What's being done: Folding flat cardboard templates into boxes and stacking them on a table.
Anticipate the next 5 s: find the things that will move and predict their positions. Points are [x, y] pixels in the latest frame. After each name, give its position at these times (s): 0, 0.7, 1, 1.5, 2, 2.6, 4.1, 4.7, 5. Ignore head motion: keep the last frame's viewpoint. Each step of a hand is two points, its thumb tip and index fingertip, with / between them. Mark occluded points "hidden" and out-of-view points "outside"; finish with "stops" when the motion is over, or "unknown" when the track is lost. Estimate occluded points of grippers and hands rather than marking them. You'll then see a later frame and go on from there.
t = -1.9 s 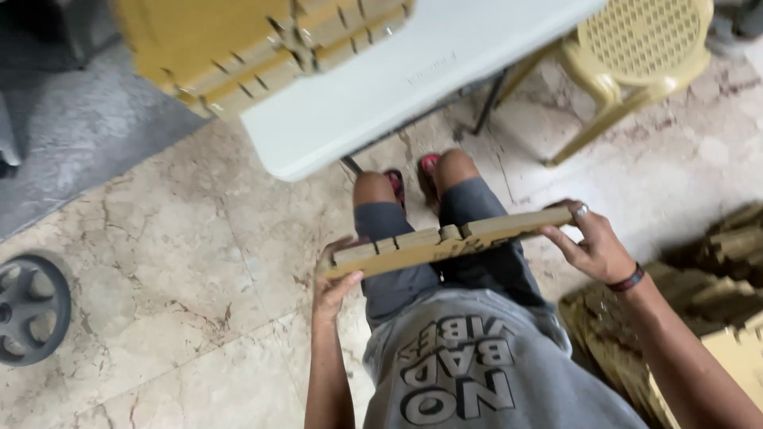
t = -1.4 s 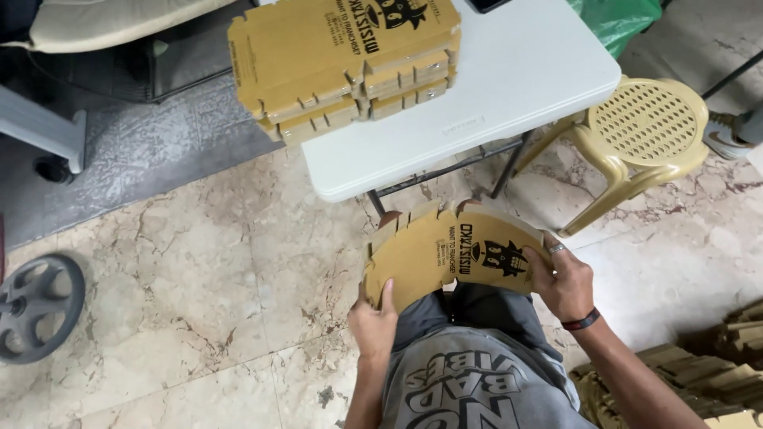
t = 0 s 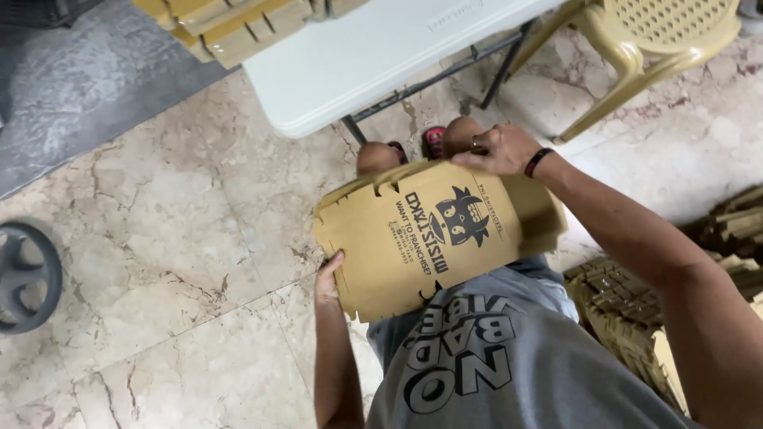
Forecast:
bundle of flat printed cardboard templates: [435, 235] [446, 234] [457, 240] [443, 244] [451, 242] [461, 252] [464, 226] stops
left hand: [342, 253]/[347, 241] [348, 252]/[331, 237] [383, 168]/[383, 167] [361, 180]/[371, 187] [345, 193]/[355, 230] [331, 211]/[353, 249] [327, 196]/[348, 233] stops
right hand: [455, 162]/[492, 161] [422, 176]/[456, 172] [408, 207]/[439, 199] [376, 234]/[397, 213] [517, 195]/[503, 200] [515, 246]/[501, 246] [540, 202]/[494, 193] [498, 239]/[482, 210] [499, 236]/[481, 205]

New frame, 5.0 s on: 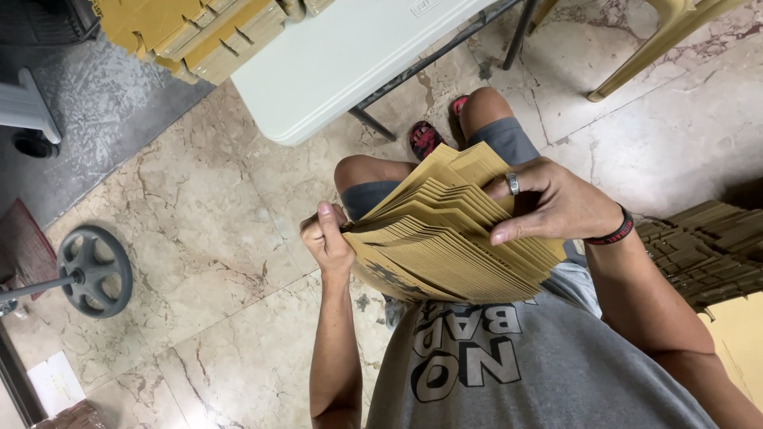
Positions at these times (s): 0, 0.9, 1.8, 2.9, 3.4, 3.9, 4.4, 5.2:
bundle of flat printed cardboard templates: [451, 231] [445, 228] [426, 224] [423, 230] [421, 230] stops
left hand: [322, 206]/[346, 238] [331, 200]/[349, 233] [338, 195]/[338, 232] [341, 199]/[343, 235] stops
right hand: [487, 243]/[467, 212] [485, 240]/[471, 202] [477, 252]/[453, 175] [474, 227]/[442, 185] [461, 255]/[440, 179] [454, 214]/[428, 184] [446, 251]/[429, 181] [447, 245]/[430, 185]

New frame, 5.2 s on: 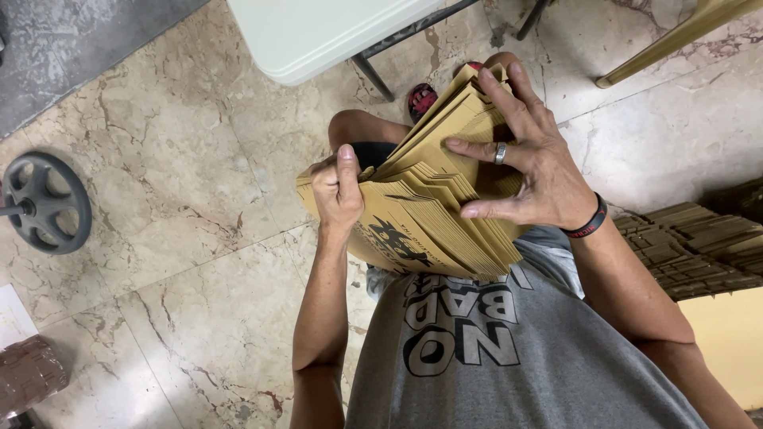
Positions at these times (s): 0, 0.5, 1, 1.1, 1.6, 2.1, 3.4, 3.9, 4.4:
right hand: [460, 215]/[451, 146] [462, 208]/[452, 146] [457, 232]/[432, 151] [444, 233]/[430, 150] [448, 228]/[429, 154] [447, 209]/[435, 149] [439, 226]/[421, 165] [436, 214]/[416, 165] [434, 235]/[419, 172]

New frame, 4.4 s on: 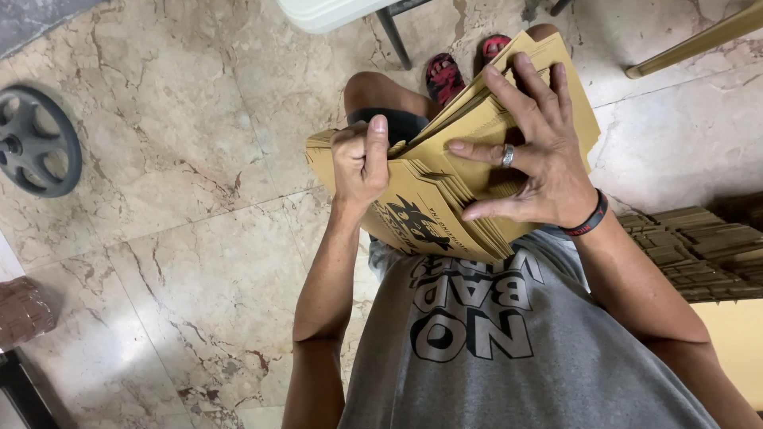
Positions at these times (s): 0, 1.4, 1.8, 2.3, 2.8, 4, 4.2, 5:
bundle of flat printed cardboard templates: [447, 167] [446, 168] [454, 166] [452, 162] [458, 168] [460, 165] [474, 161] [486, 155]
left hand: [382, 124]/[375, 169] [381, 129]/[374, 172] [383, 125]/[377, 168] [384, 127]/[373, 169] [389, 125]/[383, 167] [392, 123]/[385, 166] [403, 105]/[393, 151] [561, 59]/[517, 89]
right hand: [459, 216]/[451, 147] [464, 194]/[455, 155] [465, 187]/[435, 159] [462, 217]/[439, 170] [464, 179]/[475, 197] [451, 172]/[476, 181] [461, 166]/[484, 171] [655, 332]/[728, 326]

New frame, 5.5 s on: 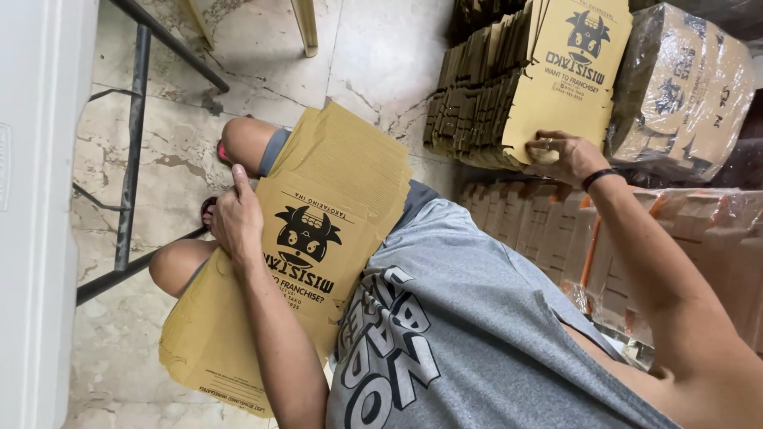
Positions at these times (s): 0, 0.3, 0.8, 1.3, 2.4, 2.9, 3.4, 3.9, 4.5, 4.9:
bundle of flat printed cardboard templates: [292, 256] [291, 255] [282, 289] [282, 294] [292, 247] [168, 295] outside outside outside outside
single flat printed cardboard template: [570, 81] [604, 40] [344, 116] [335, 175] hidden hidden hidden hidden hidden hidden
left hand: [236, 166]/[248, 187] [222, 170]/[246, 183] [200, 190]/[205, 175] [232, 292]/[181, 291] [253, 317]/[232, 327] outside outside outside outside outside
right hand: [530, 168]/[530, 145] [645, 73]/[642, 87] [288, 212]/[287, 196] [207, 256]/[220, 261] [294, 170]/[296, 146] [221, 141]/[202, 109] outside outside outside outside

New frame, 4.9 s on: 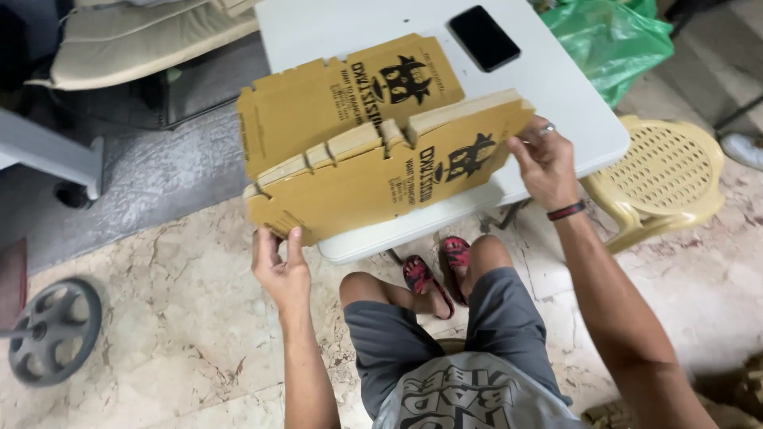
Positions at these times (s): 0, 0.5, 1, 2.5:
bundle of flat printed cardboard templates: [391, 169] [335, 90] [350, 113] [354, 112]
left hand: [298, 229]/[270, 210] [226, 129]/[197, 109] [252, 142]/[229, 124] [289, 205]/[252, 162]
right hand: [516, 140]/[519, 118] [451, 26]/[451, 21] [439, 57]/[445, 54] [452, 133]/[470, 130]

